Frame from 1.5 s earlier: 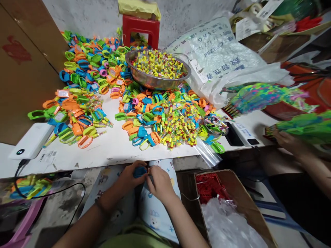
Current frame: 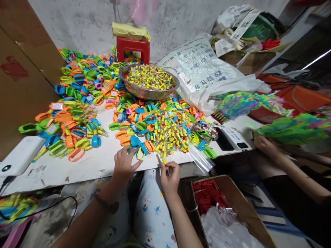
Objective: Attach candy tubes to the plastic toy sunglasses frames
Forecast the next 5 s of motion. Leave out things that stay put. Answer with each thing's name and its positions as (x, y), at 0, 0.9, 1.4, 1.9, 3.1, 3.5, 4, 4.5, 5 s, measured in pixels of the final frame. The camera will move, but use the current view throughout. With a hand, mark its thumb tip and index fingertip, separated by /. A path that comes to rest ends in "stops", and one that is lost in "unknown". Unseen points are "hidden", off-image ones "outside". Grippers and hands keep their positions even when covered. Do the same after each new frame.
lime plastic toy frame: hidden (133, 172) (131, 174) (133, 177) (107, 164) (81, 144) stops
yellow candy tube: (164, 161) (145, 181) (146, 177) (147, 177) (123, 161) hidden hidden hidden hidden
blue plastic toy frame: (141, 153) (141, 153) (141, 153) (141, 153) (141, 153) (141, 153) (141, 153) (131, 150) (128, 154)
left hand: (140, 159)/(138, 150) (132, 173)/(133, 169) (137, 178)/(137, 168) (139, 182)/(138, 171) (113, 167)/(112, 159) (89, 144)/(79, 135) (133, 161)/(132, 148) (131, 155)/(133, 149) (126, 158)/(129, 159)
right hand: (164, 164)/(166, 166) (140, 180)/(140, 179) (144, 177)/(144, 175) (146, 177)/(145, 176) (140, 180)/(140, 169) (146, 170)/(146, 159) (147, 168)/(146, 159) (156, 157)/(155, 153) (161, 160)/(157, 154)

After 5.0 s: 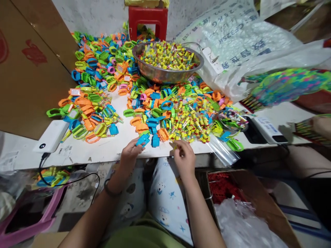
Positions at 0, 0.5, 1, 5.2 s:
blue plastic toy frame: (143, 141) (144, 153) (144, 156) (125, 146)
yellow candy tube: (173, 145) (155, 152) hidden (137, 142)
left hand: (142, 144)/(144, 146) (148, 157)/(145, 146) (149, 160)/(148, 151) (130, 146)/(128, 138)
right hand: (178, 148)/(173, 142) (156, 159)/(159, 144) unknown

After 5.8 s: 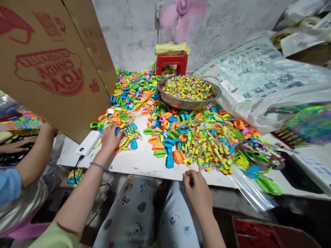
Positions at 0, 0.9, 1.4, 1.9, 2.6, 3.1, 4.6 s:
green plastic toy frame: (160, 153) (156, 152) (173, 170) (169, 170) (164, 170) (166, 173) (137, 151)
yellow candy tube: (188, 178) (165, 175) (172, 177) (181, 179) (176, 174) (176, 178) (149, 152)
left hand: (122, 130)/(117, 123) (153, 152)/(153, 147) (175, 168)/(171, 164) unknown
right hand: (185, 173)/(185, 174) (163, 178)/(161, 172) unknown

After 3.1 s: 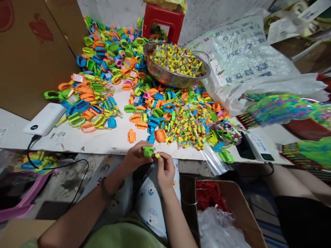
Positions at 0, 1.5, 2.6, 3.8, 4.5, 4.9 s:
green plastic toy frame: (148, 152) (115, 130) hidden hidden hidden hidden
yellow candy tube: (157, 156) (130, 131) hidden hidden hidden hidden
orange plastic toy frame: (131, 136) (131, 136) (137, 149) (138, 158) (138, 163) (118, 143)
yellow candy tube: hidden hidden (163, 149) (151, 160) (145, 168) (132, 149)
left hand: (153, 159)/(152, 147) (124, 128)/(120, 122) (141, 152)/(137, 142) (143, 159)/(145, 150) (142, 159)/(142, 160) (123, 143)/(122, 147)
right hand: (160, 158)/(157, 154) (154, 154)/(158, 145) (163, 150)/(162, 148) (149, 159)/(148, 160) (144, 167)/(144, 171) (163, 151)/(166, 145)

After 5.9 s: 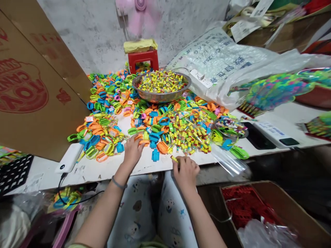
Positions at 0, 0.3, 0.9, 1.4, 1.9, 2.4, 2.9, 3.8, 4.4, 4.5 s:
orange plastic toy frame: (144, 142) (145, 156) (142, 165) (147, 167) (150, 170) (148, 169) (150, 169) (150, 172) (147, 169) (142, 162)
yellow candy tube: (174, 159) (167, 167) (153, 180) (158, 172) (161, 170) (157, 172) (164, 171) (161, 177) (159, 174) (155, 166)
left hand: (144, 144)/(144, 141) (147, 158)/(143, 156) (141, 163)/(141, 158) (151, 170)/(149, 161) (155, 172)/(152, 164) (153, 170)/(150, 160) (155, 172)/(151, 164) (156, 172)/(152, 162) (152, 168)/(150, 164) (147, 162)/(145, 158)
right hand: (175, 160)/(176, 158) (166, 168)/(164, 166) (153, 182)/(148, 173) (158, 172)/(156, 170) (160, 171)/(157, 170) (160, 177)/(155, 177) (162, 171)/(161, 167) (159, 176)/(160, 178) (155, 173)/(157, 171) (157, 170)/(160, 163)

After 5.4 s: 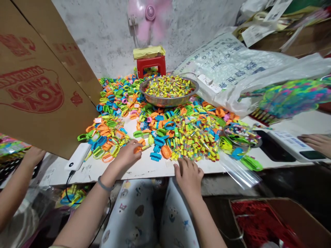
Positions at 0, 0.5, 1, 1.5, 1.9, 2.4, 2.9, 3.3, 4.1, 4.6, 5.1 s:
orange plastic toy frame: (139, 146) (132, 141) (104, 126) hidden hidden hidden hidden hidden hidden hidden hidden
yellow candy tube: (146, 147) (142, 140) hidden hidden hidden hidden hidden hidden hidden hidden hidden
orange plastic toy frame: hidden hidden hidden hidden (145, 132) (153, 173) (156, 177) (151, 185) (148, 188) (142, 197) (107, 137)
yellow candy tube: hidden hidden hidden hidden (179, 164) (176, 168) (164, 188) (162, 183) (160, 188) (155, 203) hidden
left hand: (140, 152)/(143, 147) (134, 146)/(138, 135) (110, 127)/(106, 120) (138, 135)/(142, 129) (142, 141)/(148, 131) (150, 163)/(149, 160) (155, 175)/(159, 171) (157, 189)/(154, 179) (155, 193)/(153, 182) (150, 199)/(150, 201) (122, 141)/(113, 132)
right hand: (177, 164)/(179, 159) (177, 165)/(178, 161) (177, 165)/(178, 161) (180, 165)/(181, 166) (181, 166)/(183, 172) (177, 169)/(173, 169) (162, 188)/(158, 183) (163, 183)/(160, 181) (161, 190)/(156, 186) (151, 202)/(153, 205) (176, 175)/(172, 169)

